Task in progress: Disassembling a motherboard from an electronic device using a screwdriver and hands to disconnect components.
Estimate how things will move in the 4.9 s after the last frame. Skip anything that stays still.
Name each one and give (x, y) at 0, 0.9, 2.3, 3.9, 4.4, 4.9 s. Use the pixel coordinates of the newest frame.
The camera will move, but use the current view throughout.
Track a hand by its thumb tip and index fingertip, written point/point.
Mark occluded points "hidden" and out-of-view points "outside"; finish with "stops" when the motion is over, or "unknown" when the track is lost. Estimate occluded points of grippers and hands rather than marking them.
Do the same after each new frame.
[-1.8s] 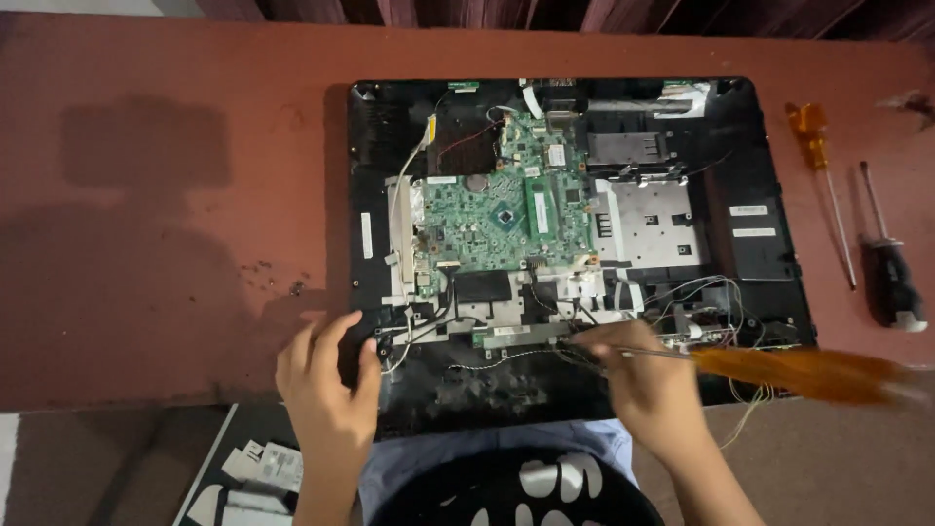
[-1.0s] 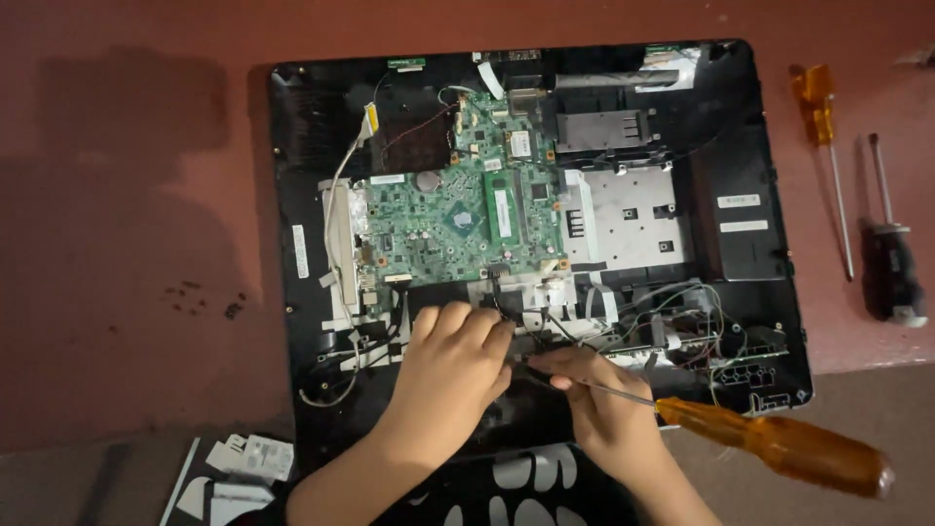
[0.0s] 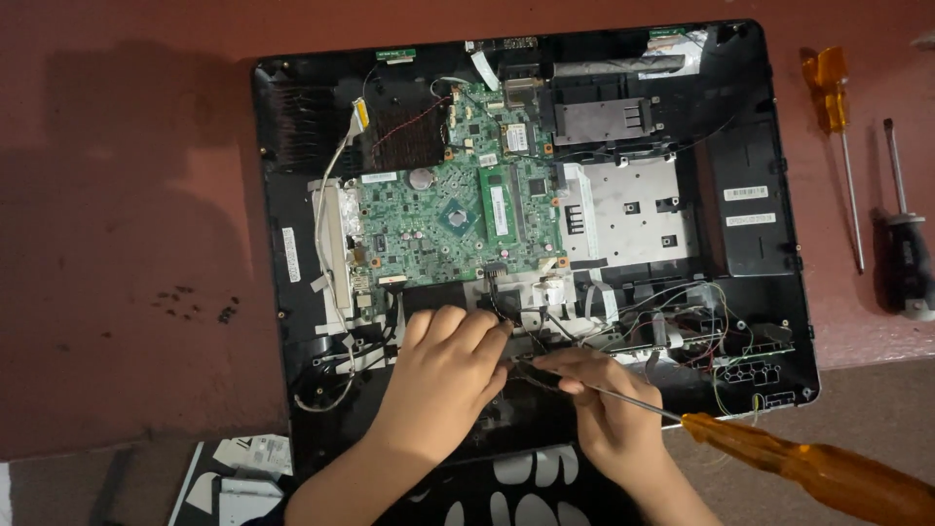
large orange-handled screwdriver: (733, 438) (742, 434) outside hidden hidden hidden
left hand: (498, 365)/(502, 328) (500, 363)/(500, 329) (424, 372)/(425, 331) (299, 435)/(277, 384) (302, 427)/(294, 390) (301, 435)/(301, 393)
right hand: (561, 378)/(572, 381) (566, 376)/(572, 375) (872, 494)/(773, 461) outside/(336, 518) unknown

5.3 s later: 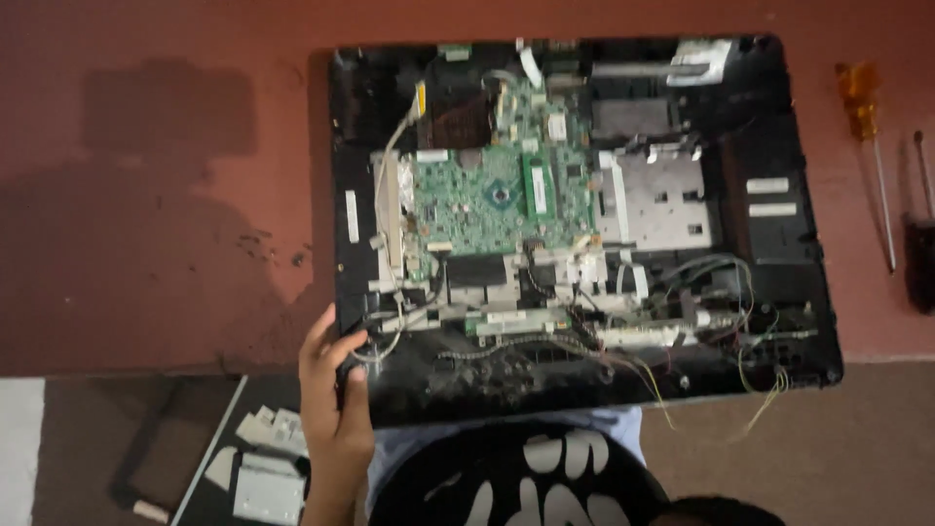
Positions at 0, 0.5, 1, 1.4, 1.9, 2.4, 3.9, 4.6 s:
large orange-handled screwdriver: hidden hidden hidden (695, 489) (701, 479) (686, 483) (674, 489) (679, 487)

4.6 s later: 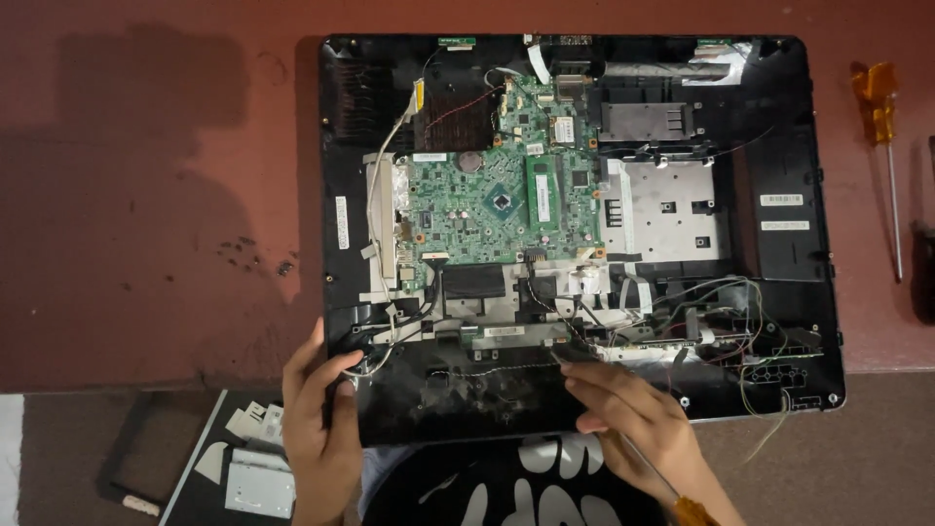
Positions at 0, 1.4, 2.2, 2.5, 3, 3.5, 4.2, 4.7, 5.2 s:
large orange-handled screwdriver: (687, 508) hidden (887, 439) (761, 379) (656, 353) (662, 348) (655, 343) stops
left hand: (351, 391)/(363, 362) (349, 395)/(359, 359) (310, 408)/(304, 356) (558, 278)/(551, 259) (579, 255)/(585, 251) (582, 261)/(583, 260) (584, 254)/(586, 244) (583, 252)/(588, 242) (581, 261)/(588, 239)
right hand: (580, 417)/(571, 388) (574, 454)/(580, 437) (873, 304)/(869, 292) (705, 278)/(676, 248) (618, 271)/(618, 257) (618, 275)/(612, 267) (622, 277)/(610, 261) (623, 272)/(607, 258) (626, 273)/(607, 250)

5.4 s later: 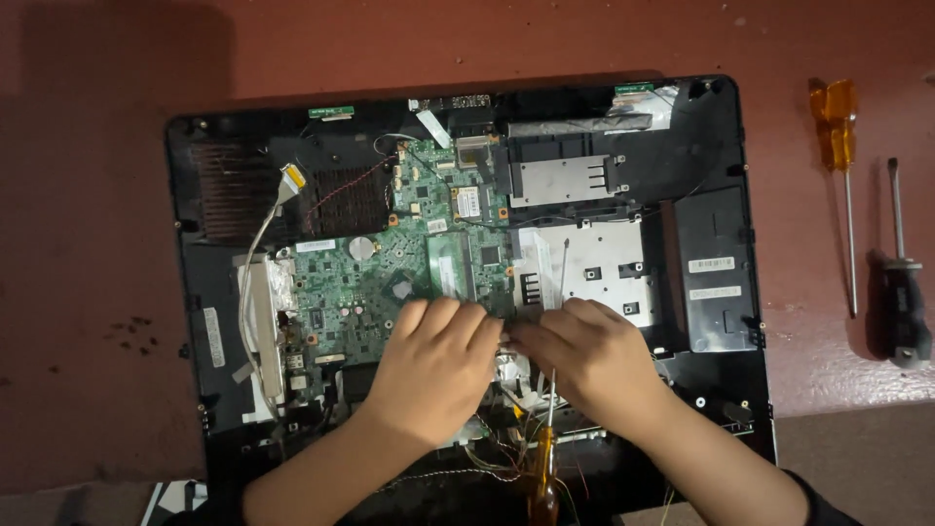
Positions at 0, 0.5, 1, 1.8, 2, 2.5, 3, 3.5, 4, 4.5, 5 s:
large orange-handled screwdriver: (546, 446) (538, 440) (538, 433) (538, 434) (633, 454) (855, 500) (804, 516) (818, 494) (822, 495) outside (580, 326)
open black computer chassis with motherboard: (475, 307) (475, 307) (475, 307) (475, 307) (475, 307) (483, 309) (446, 309) (505, 305) (509, 310) (508, 298) (508, 298)
left hand: (485, 344)/(483, 337) (488, 345)/(484, 343) (487, 341)/(478, 336) (491, 341)/(486, 342) (490, 342)/(500, 335) (241, 456)/(178, 397) (206, 424)/(191, 359) (269, 428)/(214, 369) (277, 435)/(214, 375) (297, 423)/(219, 365) (304, 414)/(224, 358)
right hand: (524, 348)/(514, 331) (520, 351)/(512, 333) (520, 347)/(514, 328) (518, 345)/(517, 325) (611, 353)/(620, 297) (845, 403)/(805, 333) (779, 420)/(748, 362) (799, 386)/(793, 334) (794, 385)/(795, 333) (890, 451)/outside (502, 244)/(490, 181)

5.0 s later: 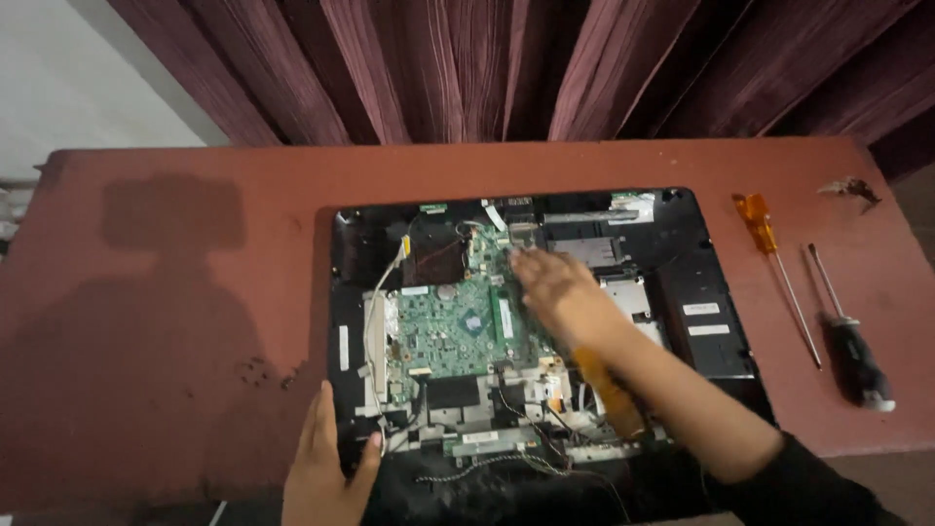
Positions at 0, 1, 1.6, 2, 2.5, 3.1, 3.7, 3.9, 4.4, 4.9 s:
large orange-handled screwdriver: (589, 362) (582, 378) (591, 382) (590, 394) (576, 382) (815, 385) (810, 483) (812, 513) outside outside
left hand: (374, 446)/(323, 393) (368, 447)/(326, 399) (365, 449)/(320, 402) (367, 449)/(325, 401) (366, 455)/(323, 404) (362, 445)/(322, 387) (360, 443)/(324, 391) (309, 453)/(282, 406) (224, 507)/(229, 496) (240, 508)/(239, 491)
right hand: (528, 304)/(519, 264) (536, 310)/(531, 289) (542, 314)/(535, 299) (539, 320)/(531, 307) (525, 309)/(517, 284) (754, 283)/(748, 251) (764, 382)/(763, 346) (778, 389)/(787, 355) (740, 439)/(748, 415) outside/(689, 515)

